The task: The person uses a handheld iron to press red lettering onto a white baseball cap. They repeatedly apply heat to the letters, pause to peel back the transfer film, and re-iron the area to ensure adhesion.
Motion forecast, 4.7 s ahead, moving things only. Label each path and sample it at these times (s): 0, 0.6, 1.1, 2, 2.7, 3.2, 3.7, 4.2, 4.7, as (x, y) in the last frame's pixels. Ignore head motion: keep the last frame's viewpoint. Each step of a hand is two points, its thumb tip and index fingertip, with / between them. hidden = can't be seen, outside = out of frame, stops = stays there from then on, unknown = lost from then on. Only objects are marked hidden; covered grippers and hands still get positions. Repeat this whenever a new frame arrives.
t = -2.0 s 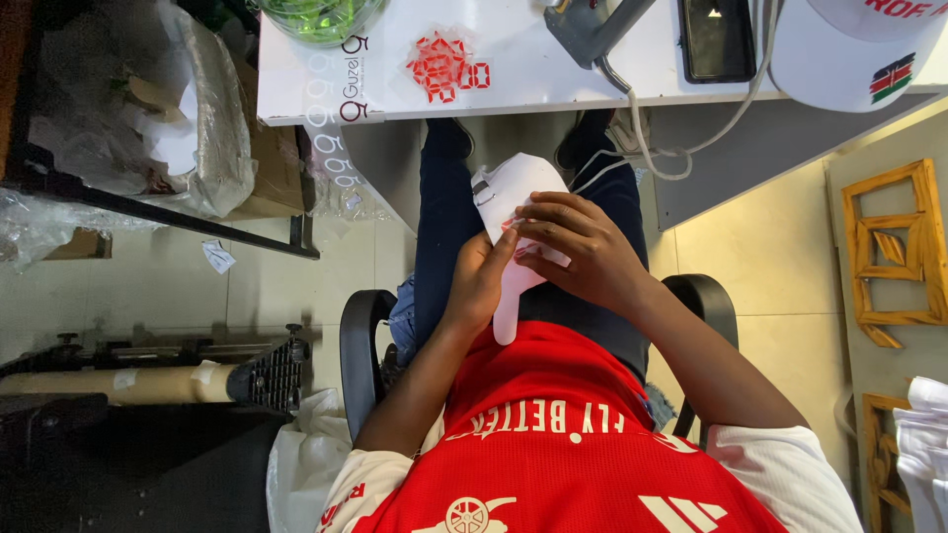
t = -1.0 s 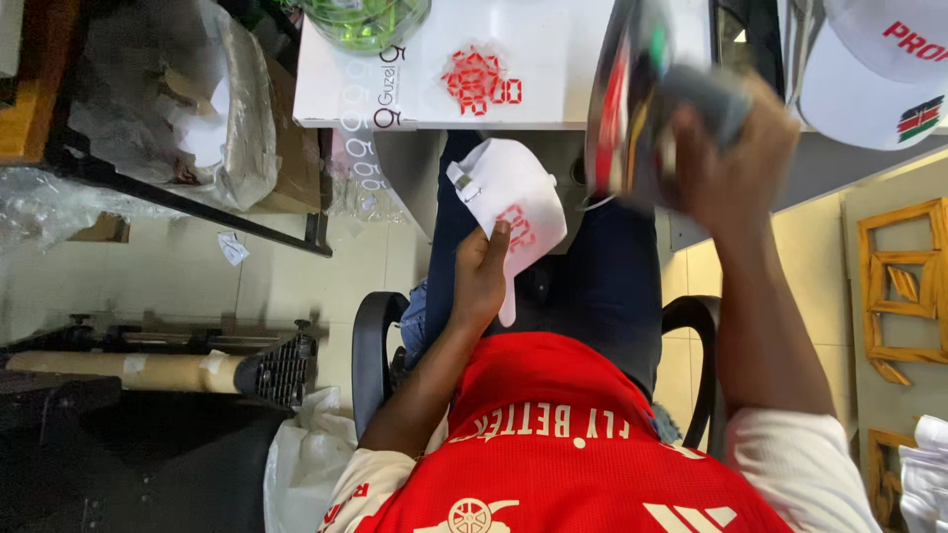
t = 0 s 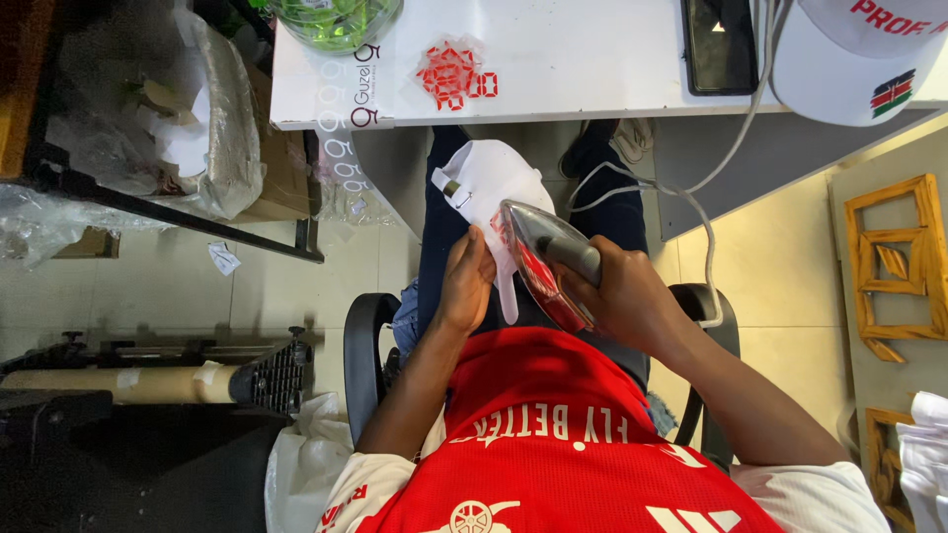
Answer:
white baseball cap with red lettering: (493, 204) (495, 209) (498, 207) (496, 211) (488, 218) (488, 217) (493, 222) (484, 227) (500, 242)
grey and red clothes iron: (550, 262) (541, 267) (542, 265) (553, 269) (548, 271) (568, 269) (570, 269) (571, 277) (570, 282)
clear transfer film: (499, 225) (498, 221) (502, 223) (494, 220) (490, 222) (492, 222) (496, 224) (479, 225) (488, 236)
left hand: (476, 221)/(509, 235) (455, 217)/(500, 221) (471, 215)/(511, 233) (469, 206)/(497, 219) (468, 231)/(498, 240) (456, 221)/(491, 219) (474, 222)/(508, 214) (455, 223)/(478, 209) (494, 248)/(500, 237)
right hand: (562, 275)/(582, 262) (555, 285)/(574, 267) (545, 285)/(566, 265) (563, 284)/(583, 263) (559, 291)/(580, 272) (581, 288)/(603, 270) (576, 293)/(599, 270) (585, 295)/(607, 279) (581, 301)/(601, 287)

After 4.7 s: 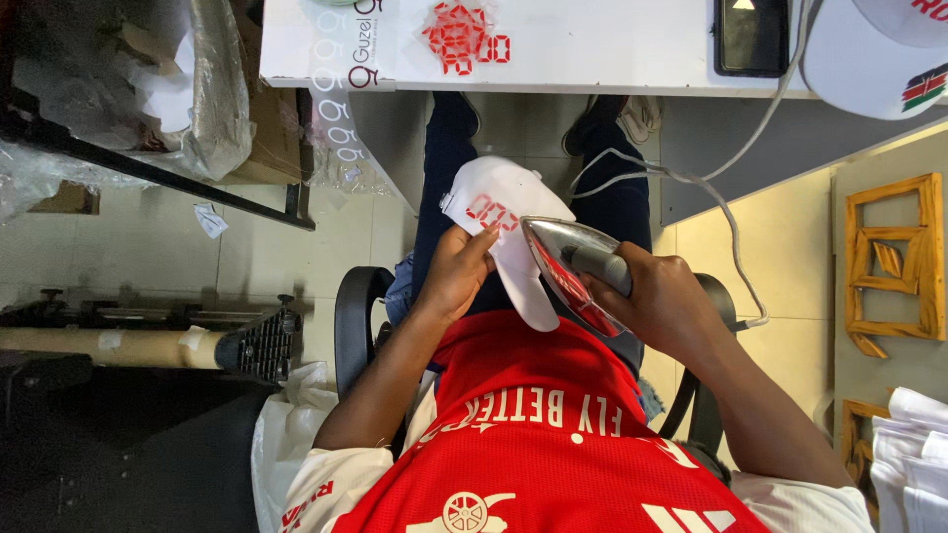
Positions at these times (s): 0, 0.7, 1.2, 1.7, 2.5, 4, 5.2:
white baseball cap with red lettering: (504, 222) (506, 228) (509, 233) (512, 218) (511, 234) (530, 224) (536, 234)
grey and red clothes iron: (578, 269) (573, 274) (594, 273) (578, 274) (594, 279) (596, 279) (683, 64)
clear transfer film: (492, 215) (496, 229) (501, 219) (512, 221) (500, 222) (520, 231) (517, 221)
left hand: (497, 228)/(504, 217) (508, 240)/(518, 235) (510, 235)/(522, 227) (507, 234)/(523, 239) (493, 230)/(506, 242) (519, 243)/(547, 248) (498, 228)/(526, 223)
right hand: (587, 290)/(608, 275) (574, 292)/(598, 274) (606, 297)/(631, 279) (589, 294)/(613, 276) (610, 303)/(637, 287) (602, 312)/(629, 288) (717, 70)/(727, 89)

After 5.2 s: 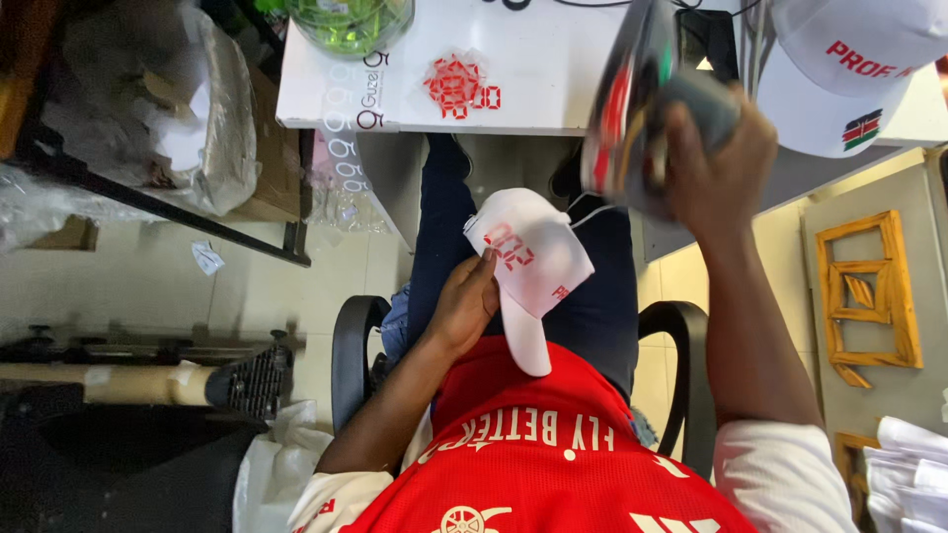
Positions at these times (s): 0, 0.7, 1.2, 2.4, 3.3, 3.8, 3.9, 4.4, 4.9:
white baseball cap with red lettering: (527, 259) (524, 258) (526, 242) (498, 238) (491, 238) (496, 234) (505, 237) (527, 250) (515, 240)
grey and red clothes iron: (649, 111) (613, 50) (623, 63) stops
clear transfer film: (510, 247) (515, 248) (529, 243) (534, 250) (530, 240) (534, 241) (546, 206) (732, 89) (724, 82)
left hand: (493, 254)/(518, 250) (492, 253)/(511, 245) (503, 250)/(528, 245) (496, 262)/(525, 245) (503, 258)/(535, 243) (500, 257)/(535, 237) (498, 255)/(533, 235) (456, 251)/(495, 224) (484, 249)/(483, 222)
right hand: (675, 114)/(687, 131) (659, 65)/(673, 30) (535, 268)/(542, 253) (521, 187)/(517, 180) (537, 192)/(534, 185) (533, 187)/(529, 183) (535, 186)/(540, 186) (736, 110)/(736, 100) (733, 139)/(742, 113)

